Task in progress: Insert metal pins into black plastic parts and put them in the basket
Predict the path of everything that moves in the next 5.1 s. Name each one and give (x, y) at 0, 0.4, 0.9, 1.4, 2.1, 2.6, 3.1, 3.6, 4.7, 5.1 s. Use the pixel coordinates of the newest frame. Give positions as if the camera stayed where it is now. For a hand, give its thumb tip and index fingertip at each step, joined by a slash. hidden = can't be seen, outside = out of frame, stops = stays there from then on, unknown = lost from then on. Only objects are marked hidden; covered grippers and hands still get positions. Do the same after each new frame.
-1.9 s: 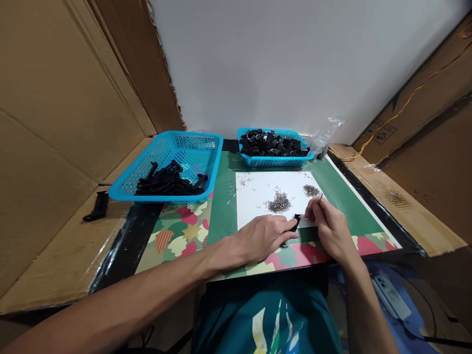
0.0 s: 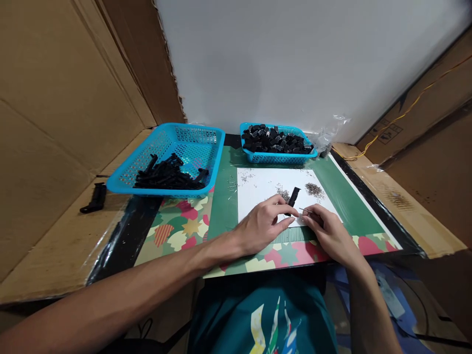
black plastic part: (293, 200) (296, 197) (294, 198) (295, 209) (294, 222) (293, 222) stops
thin metal rod tool: (305, 210) (306, 211) (316, 214) (325, 217) (308, 223) (308, 225) (310, 231) (320, 217) (305, 225) (305, 230)
left hand: (295, 220)/(301, 217) (304, 221)/(296, 221) (302, 220)/(296, 220) (299, 218)/(299, 221) (301, 232)/(304, 221) (301, 229)/(304, 223) (301, 229)/(302, 223) (302, 237)/(302, 222) (300, 233)/(304, 221) (300, 232)/(303, 224)
right hand: (302, 214)/(302, 219) (298, 217)/(295, 223) (302, 220)/(296, 224) (313, 211)/(311, 218) (307, 222)/(306, 229) (306, 221)/(305, 228) (309, 223)/(300, 223) (304, 211)/(308, 223) (303, 222)/(299, 220) (301, 219)/(300, 222)

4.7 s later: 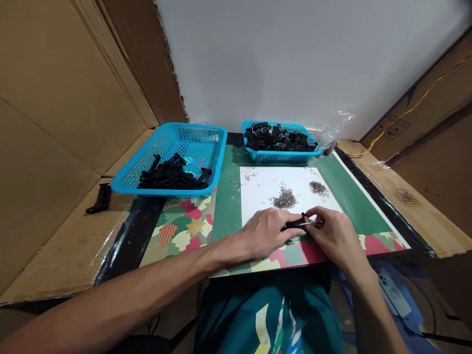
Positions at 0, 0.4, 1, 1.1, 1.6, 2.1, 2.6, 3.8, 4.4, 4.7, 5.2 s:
black plastic part: (296, 222) (295, 222) (298, 215) (298, 212) (310, 210) (305, 205) (294, 196) (303, 225) (305, 223) (304, 221) (302, 218)
thin metal rod tool: (310, 223) (309, 228) (309, 230) (312, 229) (325, 246) (317, 248) (313, 243) (331, 232) (326, 231) (324, 230) (322, 229)
left hand: (305, 232)/(309, 220) (305, 231)/(308, 222) (305, 224)/(309, 223) (303, 220)/(307, 220) (310, 211)/(299, 224) (311, 218)/(298, 222) (302, 209)/(295, 214) (307, 237)/(306, 237) (302, 232)/(301, 238) (303, 228)/(299, 232) (303, 224)/(300, 228)
right hand: (307, 220)/(304, 219) (305, 218)/(304, 220) (308, 218)/(305, 220) (309, 216)/(306, 218) (305, 222)/(301, 217) (304, 224)/(300, 214) (299, 219)/(297, 211) (317, 221)/(315, 228) (313, 222)/(313, 231) (312, 222)/(312, 231) (312, 222)/(307, 224)

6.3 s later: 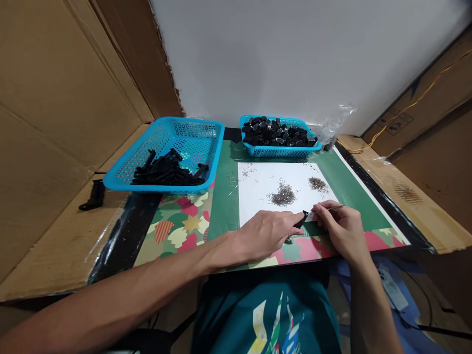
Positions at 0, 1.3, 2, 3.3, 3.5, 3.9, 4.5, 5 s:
black plastic part: (300, 220) (298, 206) (276, 112) hidden hidden hidden hidden hidden
black plastic part: hidden hidden hidden hidden hidden (171, 150) (171, 119) (282, 159)
thin metal rod tool: hidden hidden (334, 202) (333, 207) (333, 207) (354, 202) (328, 195) (333, 196)
left hand: (303, 233)/(306, 222) (301, 210)/(304, 204) (284, 110)/(279, 111) (177, 157)/(175, 153) (175, 163)/(172, 159) (178, 166)/(171, 158) (182, 109)/(175, 116) (286, 157)/(281, 159)
right hand: (315, 204)/(315, 219) (322, 200)/(318, 217) (323, 198)/(314, 217) (323, 208)/(312, 214) (324, 208)/(313, 216) (349, 196)/(335, 208) (322, 195)/(320, 198) (326, 195)/(324, 199)

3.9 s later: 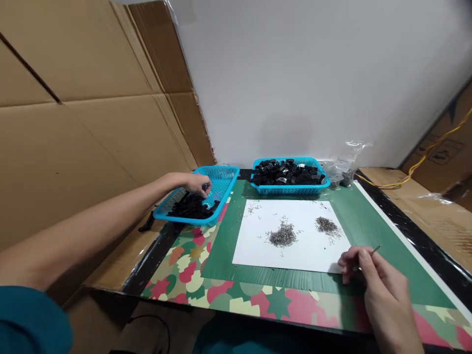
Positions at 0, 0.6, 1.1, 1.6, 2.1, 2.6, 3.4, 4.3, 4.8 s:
black plastic part: (204, 189) (204, 169) (271, 201) (305, 236) (297, 243) (305, 250) (306, 257) stops
thin metal rod tool: (367, 256) (343, 241) (347, 244) (347, 252) (353, 254) (355, 254) hidden (343, 256) (331, 257)
left hand: (207, 201)/(204, 195) (211, 163)/(208, 166) (272, 200)/(272, 200) (297, 255)/(307, 260) (295, 257)/(307, 241) (301, 260)/(311, 257) (308, 263)/(308, 275) (304, 260)/(313, 253) (310, 268)/(314, 257)
right hand: (355, 246)/(345, 261) (333, 240)/(335, 244) (336, 242)/(337, 246) (334, 249)/(336, 255) (342, 252)/(347, 258) (340, 252)/(344, 256) (316, 273)/(312, 278) (324, 257)/(328, 263) (321, 262)/(326, 271)

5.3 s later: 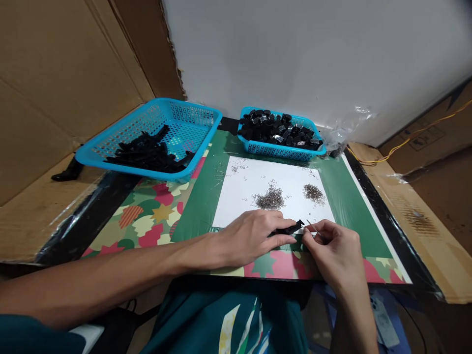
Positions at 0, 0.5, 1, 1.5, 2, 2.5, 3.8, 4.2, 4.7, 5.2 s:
black plastic part: (291, 228) (293, 228) (293, 227) (293, 227) (295, 226) (304, 220) (300, 216) (293, 217) (292, 218) (287, 213)
thin metal rod tool: (312, 226) (311, 226) (313, 225) (319, 222) (314, 228) (318, 220) hidden (306, 230) (308, 233) (303, 231)
left hand: (295, 240)/(300, 226) (296, 234)/(298, 234) (295, 235)/(298, 234) (297, 235)/(298, 234) (295, 233)/(302, 228) (291, 240)/(305, 221) (305, 245)/(293, 237) (304, 233)/(291, 230) (300, 231)/(292, 232) (293, 226)/(289, 228)
right hand: (304, 230)/(305, 236) (304, 227)/(306, 237) (305, 228)/(303, 233) (311, 224)/(307, 227) (302, 223)/(303, 232) (307, 220)/(304, 226) (293, 239)/(285, 241) (296, 233)/(285, 233) (294, 230)/(292, 234) (292, 230)/(290, 231)

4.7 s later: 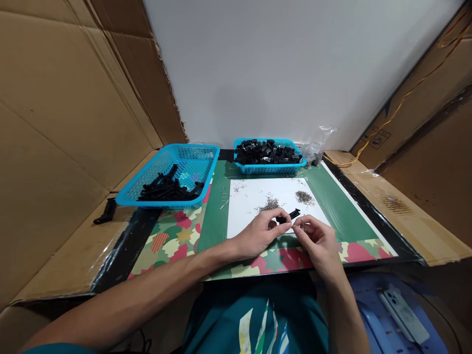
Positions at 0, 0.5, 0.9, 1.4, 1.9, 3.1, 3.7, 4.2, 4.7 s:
black plastic part: (289, 216) (286, 214) (291, 227) (291, 229) (291, 227) (289, 234) (290, 232) (294, 230) (293, 229)
thin metal rod tool: (304, 226) (300, 226) (315, 221) (309, 223) (308, 222) hidden (324, 217) (320, 216) (316, 215)
left hand: (296, 224)/(292, 228) (292, 222)/(290, 226) (294, 233)/(300, 223) (298, 236)/(302, 230) (297, 234)/(303, 230) (296, 238)/(301, 232) (296, 236)/(303, 234) (294, 235)/(304, 229) (293, 228)/(301, 230)
right hand: (293, 226)/(293, 231) (292, 226)/(291, 229) (304, 220)/(305, 229) (301, 222)/(303, 230) (301, 221)/(304, 230) (314, 219)/(312, 221) (308, 221)/(311, 225) (305, 221)/(308, 223) (303, 218)/(306, 223)

